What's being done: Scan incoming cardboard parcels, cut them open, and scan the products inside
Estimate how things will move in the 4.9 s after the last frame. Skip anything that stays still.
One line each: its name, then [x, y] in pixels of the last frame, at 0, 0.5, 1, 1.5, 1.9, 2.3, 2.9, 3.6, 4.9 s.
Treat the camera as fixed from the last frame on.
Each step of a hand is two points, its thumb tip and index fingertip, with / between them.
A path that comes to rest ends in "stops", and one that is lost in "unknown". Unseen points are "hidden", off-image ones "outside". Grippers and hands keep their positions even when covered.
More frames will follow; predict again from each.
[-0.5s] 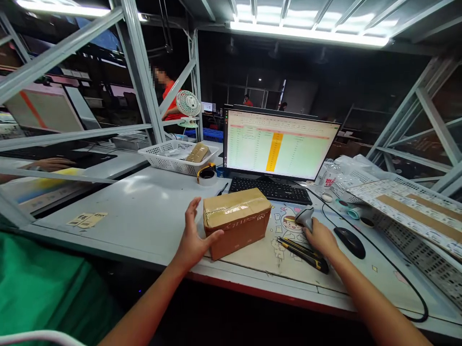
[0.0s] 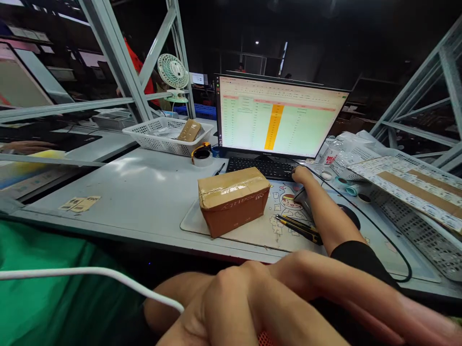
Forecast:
taped cardboard box: [234, 201] [234, 201] [234, 198] [233, 204] [233, 205] [231, 205] [239, 204] [239, 201] [263, 206]
black and yellow utility knife: [299, 229] [299, 229] [299, 210] [299, 196] [302, 195] [301, 200] [294, 198] [318, 214] [318, 203]
right hand: [289, 176]/[293, 175] [285, 177]/[286, 174] [289, 211]/[287, 210] [276, 195]/[270, 194] [277, 196]/[273, 192] [277, 199]/[274, 196] [278, 196]/[276, 197] [298, 201]/[296, 190] [306, 204]/[297, 197]

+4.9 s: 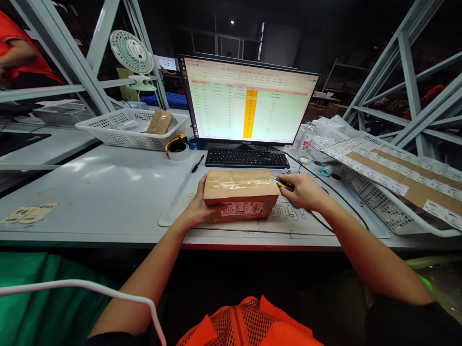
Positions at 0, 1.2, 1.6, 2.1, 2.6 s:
taped cardboard box: [241, 195] [224, 195] [230, 195] [227, 196] [229, 198]
black and yellow utility knife: [287, 185] [300, 164] [288, 186] [273, 211] [273, 211]
left hand: [227, 206]/[210, 172] [202, 207]/[194, 170] [228, 202]/[219, 187] [225, 197]/[214, 195] [228, 180]/[219, 186]
right hand: [280, 188]/[272, 183] [276, 182]/[269, 185] [259, 198]/[256, 199] [231, 176]/[235, 177] [233, 161]/[241, 173]

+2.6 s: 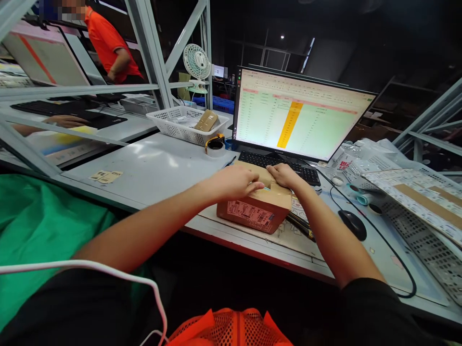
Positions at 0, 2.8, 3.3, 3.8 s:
right hand: [266, 167]/[270, 180] [319, 224]/[312, 220] [284, 207]/[279, 206] [270, 187]/[275, 184]

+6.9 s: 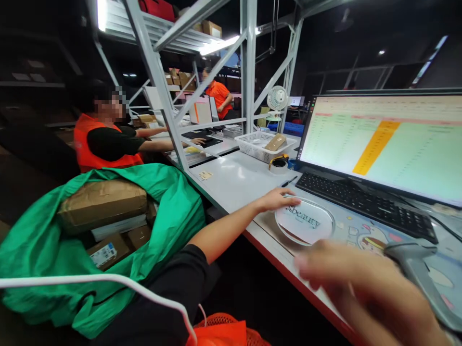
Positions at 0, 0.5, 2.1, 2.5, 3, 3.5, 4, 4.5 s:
clear oval Sbeauty case: [304, 221] [308, 223] [308, 221] [293, 208] [276, 198] stops
beige adhesive bra: hidden hidden hidden [322, 220] [328, 212] [334, 216] [326, 212] [330, 221]
left hand: [302, 203]/[296, 199] [303, 233]/[306, 206] [321, 239]/[313, 215] [292, 206]/[295, 198] [286, 210]/[281, 192] [312, 220]/[314, 199] [297, 212]/[296, 207] [295, 221]/[293, 209]

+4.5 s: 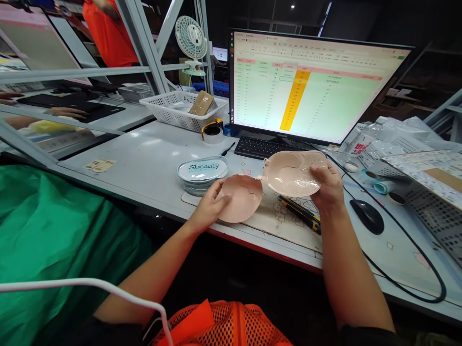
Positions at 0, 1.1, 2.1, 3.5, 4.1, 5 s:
beige adhesive bra: [265, 183] [270, 174] [263, 180] [267, 204] [247, 177] [261, 182]
left hand: [234, 194]/[231, 180] [198, 188]/[204, 185] [213, 181]/[204, 164] [271, 193]/[274, 181] [240, 162]/[252, 174] [252, 169]/[266, 180]
right hand: [310, 167]/[307, 156] [319, 164]/[319, 160] [310, 169]/[309, 161] [257, 199]/[250, 193] [255, 199]/[253, 195] [255, 208]/[257, 207]

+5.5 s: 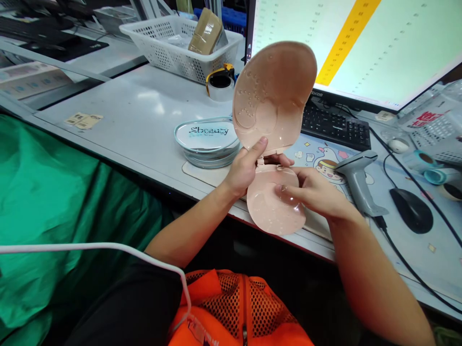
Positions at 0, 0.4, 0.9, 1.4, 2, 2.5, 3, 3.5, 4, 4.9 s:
beige adhesive bra: [274, 149] [266, 145] [268, 147] [266, 146] [268, 144] [282, 149] [285, 148] [259, 143] [265, 140] [265, 149]
left hand: [270, 128]/[282, 155] [262, 125]/[276, 156] [266, 125]/[278, 156] [263, 125]/[278, 156] [268, 129]/[285, 155] [281, 137]/[293, 160] [283, 142]/[296, 151] [251, 126]/[276, 145] [254, 126]/[275, 133] [251, 124]/[273, 139]
right hand: [276, 192]/[277, 191] [312, 162]/[323, 162] [306, 180]/[311, 197] [286, 228]/[308, 248] [273, 185]/[265, 178] [271, 182]/[266, 183] [274, 182]/[270, 181] [287, 165]/[295, 151] [275, 187]/[273, 183] [271, 190]/[267, 180]

